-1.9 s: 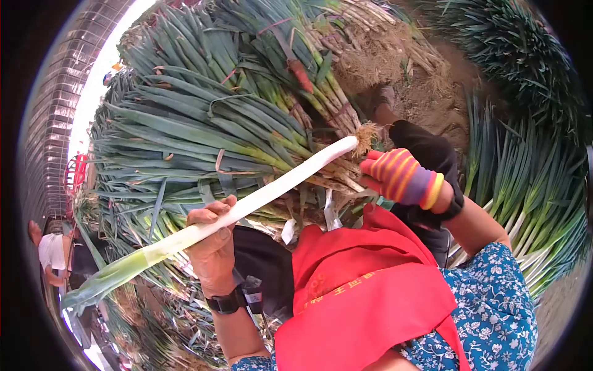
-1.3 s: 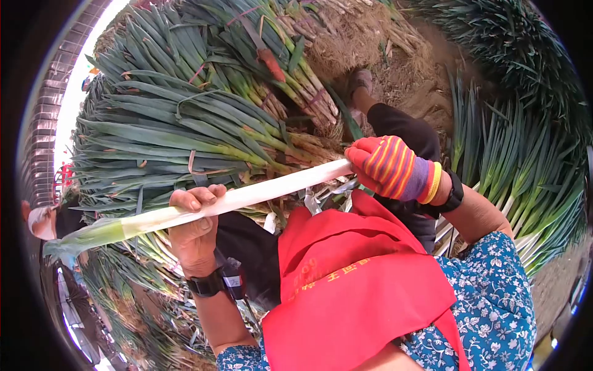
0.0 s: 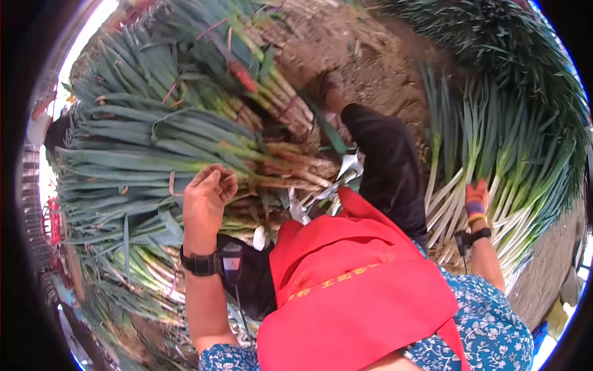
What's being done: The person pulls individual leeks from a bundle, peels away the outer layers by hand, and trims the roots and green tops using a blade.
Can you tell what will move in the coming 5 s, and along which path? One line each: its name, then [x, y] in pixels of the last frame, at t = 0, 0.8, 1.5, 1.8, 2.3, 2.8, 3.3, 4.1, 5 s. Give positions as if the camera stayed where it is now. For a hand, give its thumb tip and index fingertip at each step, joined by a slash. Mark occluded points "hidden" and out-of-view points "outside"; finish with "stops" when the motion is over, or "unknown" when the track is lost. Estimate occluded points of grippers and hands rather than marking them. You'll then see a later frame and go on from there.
leek with white stalk: hidden [211, 171] [128, 213] [128, 248] [128, 237] [138, 236] [131, 245] [134, 254] [134, 267]
left hand: [215, 172]/[220, 166] [203, 181]/[207, 178] [129, 213]/[131, 203] [122, 241]/[121, 236] [128, 244]/[130, 233] [136, 240]/[142, 226] [141, 232]/[144, 229] [123, 262]/[125, 247] [116, 272]/[122, 259]
right hand: [468, 183]/[477, 177] [267, 173]/[271, 158] [182, 214]/[186, 214] [259, 218]/[258, 210] [195, 243]/[185, 221] [149, 250]/[142, 235] [168, 281]/[157, 272] [202, 246]/[190, 219] [258, 244]/[257, 240]

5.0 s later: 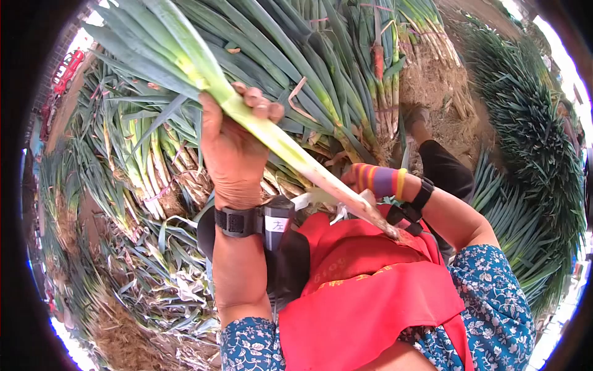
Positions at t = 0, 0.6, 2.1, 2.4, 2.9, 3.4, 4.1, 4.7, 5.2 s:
leek with white stalk: [243, 113] [233, 131] [226, 112] [220, 119] [222, 112] [227, 116] [223, 140] [222, 139] [221, 134]
left hand: [195, 99]/[238, 89] [169, 115]/[195, 111] [225, 84]/[239, 105] [234, 90]/[242, 107] [249, 93]/[245, 103] [247, 97]/[247, 105] [198, 112]/[203, 123] [198, 112]/[206, 125] [215, 105]/[223, 116]
right hand: [349, 198]/[347, 194] [374, 182]/[372, 160] [337, 178]/[335, 144] [325, 141]/[329, 126] [337, 150]/[339, 135] [333, 186]/[347, 175] [377, 157]/[370, 156] [364, 155]/[363, 127] [359, 172]/[359, 153]

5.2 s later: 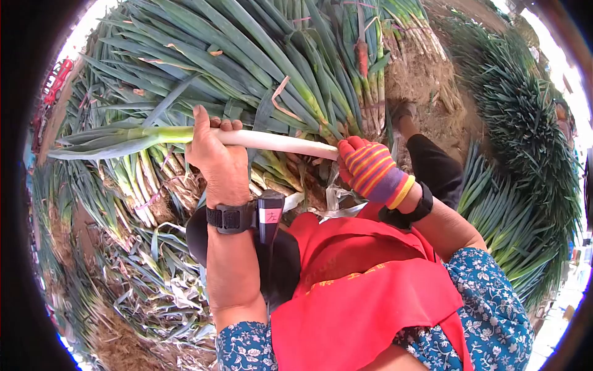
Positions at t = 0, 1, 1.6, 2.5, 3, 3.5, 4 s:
leek with white stalk: [204, 135] [218, 113] [220, 123] [235, 99] [307, 41] [330, 87] [361, 73]
left hand: [197, 107]/[205, 118] [229, 89]/[229, 106] [217, 91]/[216, 117] [266, 86]/[271, 72] [385, 154]/[373, 126] [345, 118]/[352, 133] [377, 181]/[374, 172]
right hand: [345, 168]/[343, 149] [355, 180]/[360, 138] [356, 179]/[350, 175] [360, 228]/[342, 201] [354, 183]/[352, 167] [388, 156]/[376, 156] [349, 76]/[341, 76]

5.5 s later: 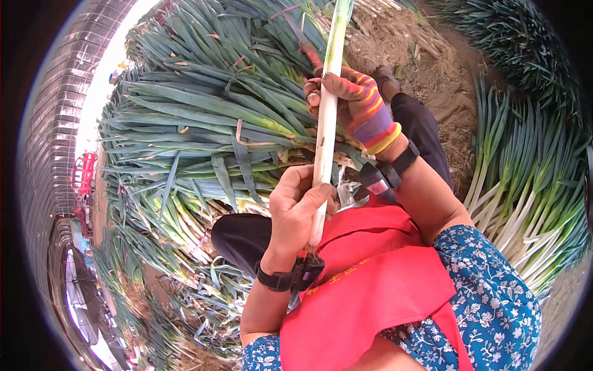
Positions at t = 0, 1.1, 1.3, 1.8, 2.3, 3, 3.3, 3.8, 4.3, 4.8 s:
leek with white stalk: [331, 79] [536, 157] hidden hidden hidden hidden hidden hidden hidden hidden
leek with white stalk: hidden [271, 125] [271, 125] [261, 123] [200, 165] [185, 206] [183, 191] [196, 169] [191, 167] [215, 168]
left hand: [327, 184]/[322, 173] [293, 163]/[295, 163] [302, 156]/[304, 156] [286, 163]/[286, 161] [220, 166]/[207, 156] [173, 212]/[166, 208] [184, 196]/[176, 187] [185, 165]/[181, 168] [195, 166]/[197, 158] [237, 168]/[229, 166]
right hand: [329, 74]/[321, 73] [530, 153]/[539, 157] [465, 117]/[468, 104] [324, 171]/[329, 161] [235, 170]/[229, 138] [337, 168]/[328, 149] [305, 207]/[294, 179] [294, 179]/[296, 167] [310, 166]/[302, 144] [345, 195]/[349, 190]

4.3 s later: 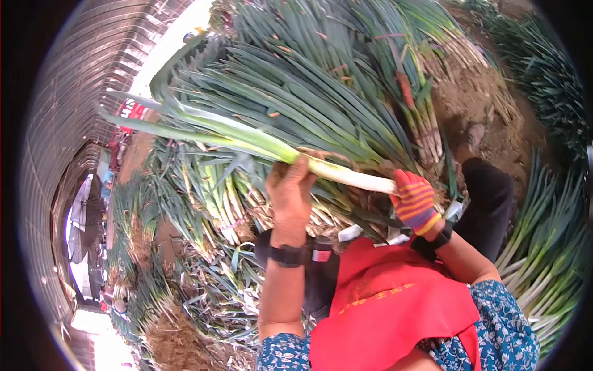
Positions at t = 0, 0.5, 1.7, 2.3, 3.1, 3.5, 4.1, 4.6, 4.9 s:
leek with white stalk: [287, 155] [303, 164] outside hidden hidden hidden hidden hidden hidden
leek with white stalk: hidden hidden hidden [374, 138] [323, 133] [318, 146] [297, 146] [309, 125] [314, 88]
left hand: [300, 158]/[300, 150] [331, 173]/[321, 168] [389, 138]/[388, 133] [348, 132]/[348, 130] [338, 145]/[336, 138] [333, 161]/[329, 157] [295, 147]/[291, 145] [304, 146]/[306, 144] [380, 228]/[379, 213]
right hand: [393, 195]/[397, 173] [403, 229]/[407, 225] outside [411, 185]/[418, 175] [348, 163]/[348, 146] [348, 191]/[351, 178] [412, 193]/[412, 170] [372, 217]/[370, 212] [377, 181]/[386, 163]

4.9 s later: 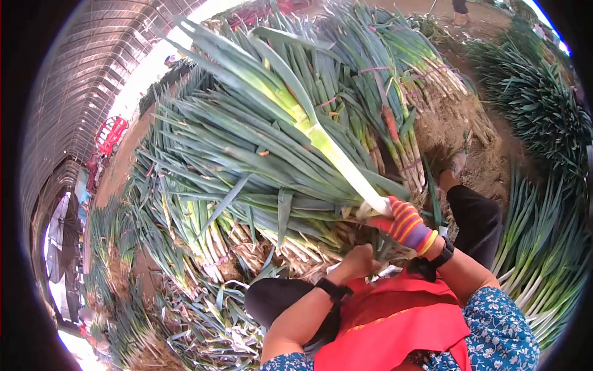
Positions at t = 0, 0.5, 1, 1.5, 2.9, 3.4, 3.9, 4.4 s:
leek with white stalk: [310, 128] [316, 199] [321, 200] [361, 185] [289, 205] [309, 215] [315, 215] [366, 192]
left hand: [376, 264]/[374, 249] [331, 199]/[319, 185] [344, 219]/[341, 196] [345, 207]/[342, 192] [294, 202]/[312, 205] [310, 206]/[327, 220] [336, 207]/[341, 215] [413, 215]/[408, 213]
right hand: [374, 221]/[383, 203] [380, 223]/[392, 211] [325, 155]/[334, 147] [379, 199]/[384, 200] [370, 259]/[370, 246] [370, 233]/[370, 222] [379, 237]/[380, 225] [397, 277]/[396, 270]

